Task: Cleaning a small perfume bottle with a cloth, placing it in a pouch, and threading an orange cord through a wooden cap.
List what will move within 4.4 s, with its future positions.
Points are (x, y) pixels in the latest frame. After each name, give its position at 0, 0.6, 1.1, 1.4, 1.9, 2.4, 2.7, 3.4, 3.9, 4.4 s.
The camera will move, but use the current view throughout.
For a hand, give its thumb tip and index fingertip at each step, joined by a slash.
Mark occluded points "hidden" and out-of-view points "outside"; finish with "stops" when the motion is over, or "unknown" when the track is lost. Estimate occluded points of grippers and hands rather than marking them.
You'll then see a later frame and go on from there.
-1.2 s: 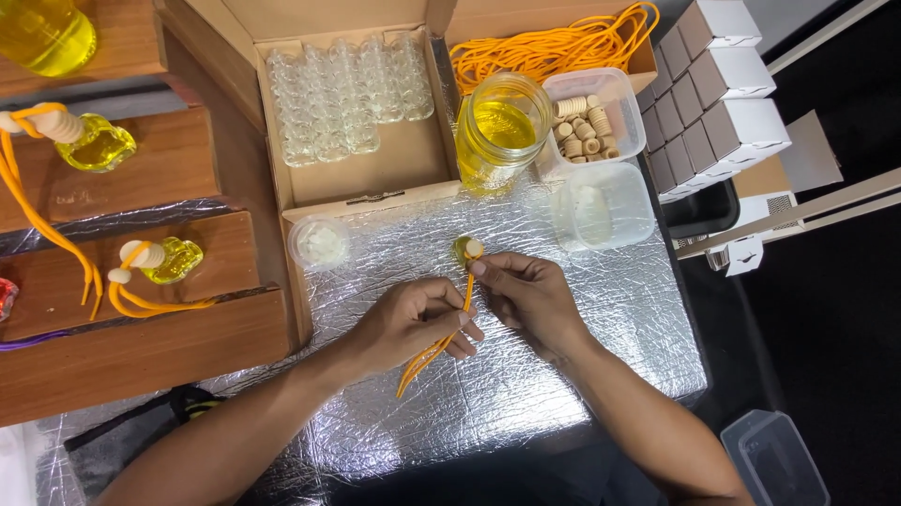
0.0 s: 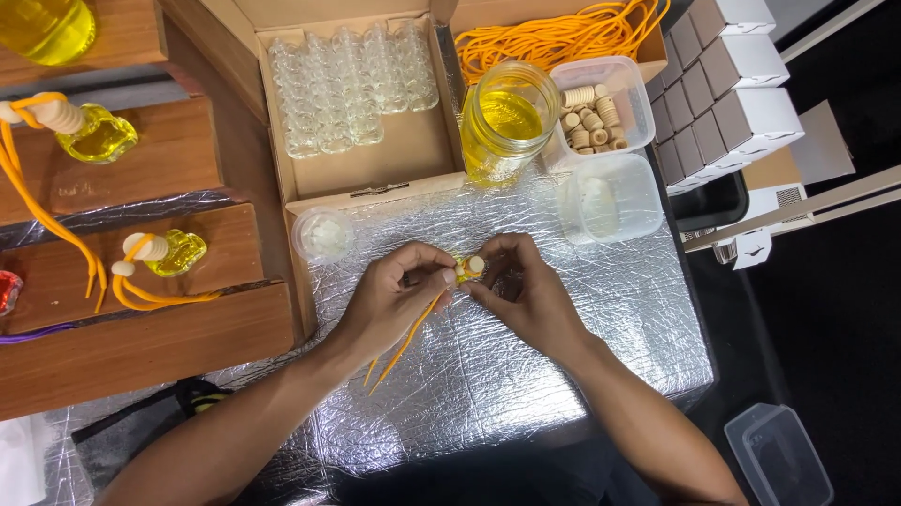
left hand: (451, 282)/(455, 272) (449, 278)/(452, 278) (453, 291)/(453, 289) (453, 294)/(451, 292) (448, 284)/(451, 284) stops
right hand: (468, 292)/(485, 257) (464, 284)/(474, 253) (463, 285)/(474, 257) (462, 286)/(473, 256) (460, 285)/(472, 257) (463, 284)/(473, 257) (463, 286)/(475, 263) (456, 283)/(467, 262) (459, 276)/(456, 257) (461, 278)/(459, 262)

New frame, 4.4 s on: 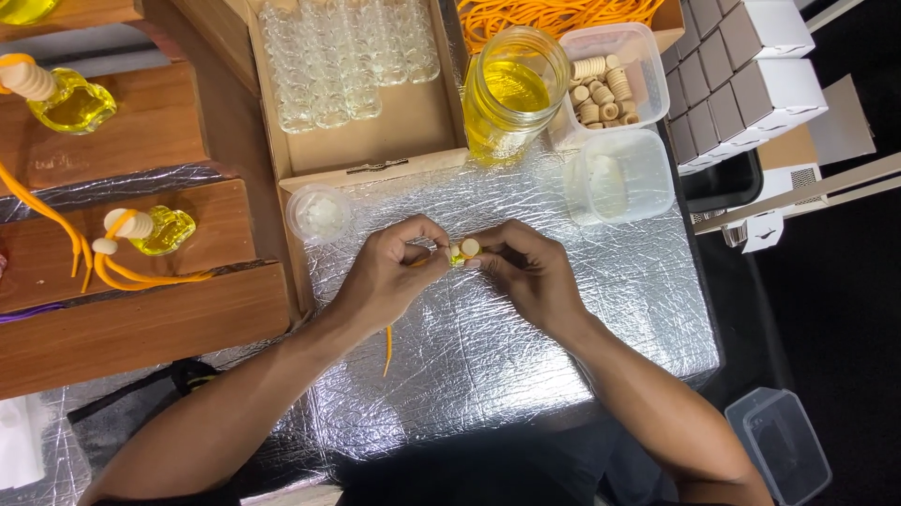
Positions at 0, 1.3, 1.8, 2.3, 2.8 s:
small yellow perfume bottle with wooden cap and orange cord: (463, 252) (469, 250) (475, 230) (459, 215) (450, 206)
left hand: (449, 261)/(453, 262) (452, 257)/(455, 261) (451, 280)/(466, 268) (447, 278)/(444, 222) (444, 273)/(434, 217)
right hand: (463, 258)/(461, 242) (472, 255)/(472, 242) (472, 245)/(475, 216) (484, 235)/(478, 202) (476, 240)/(463, 210)

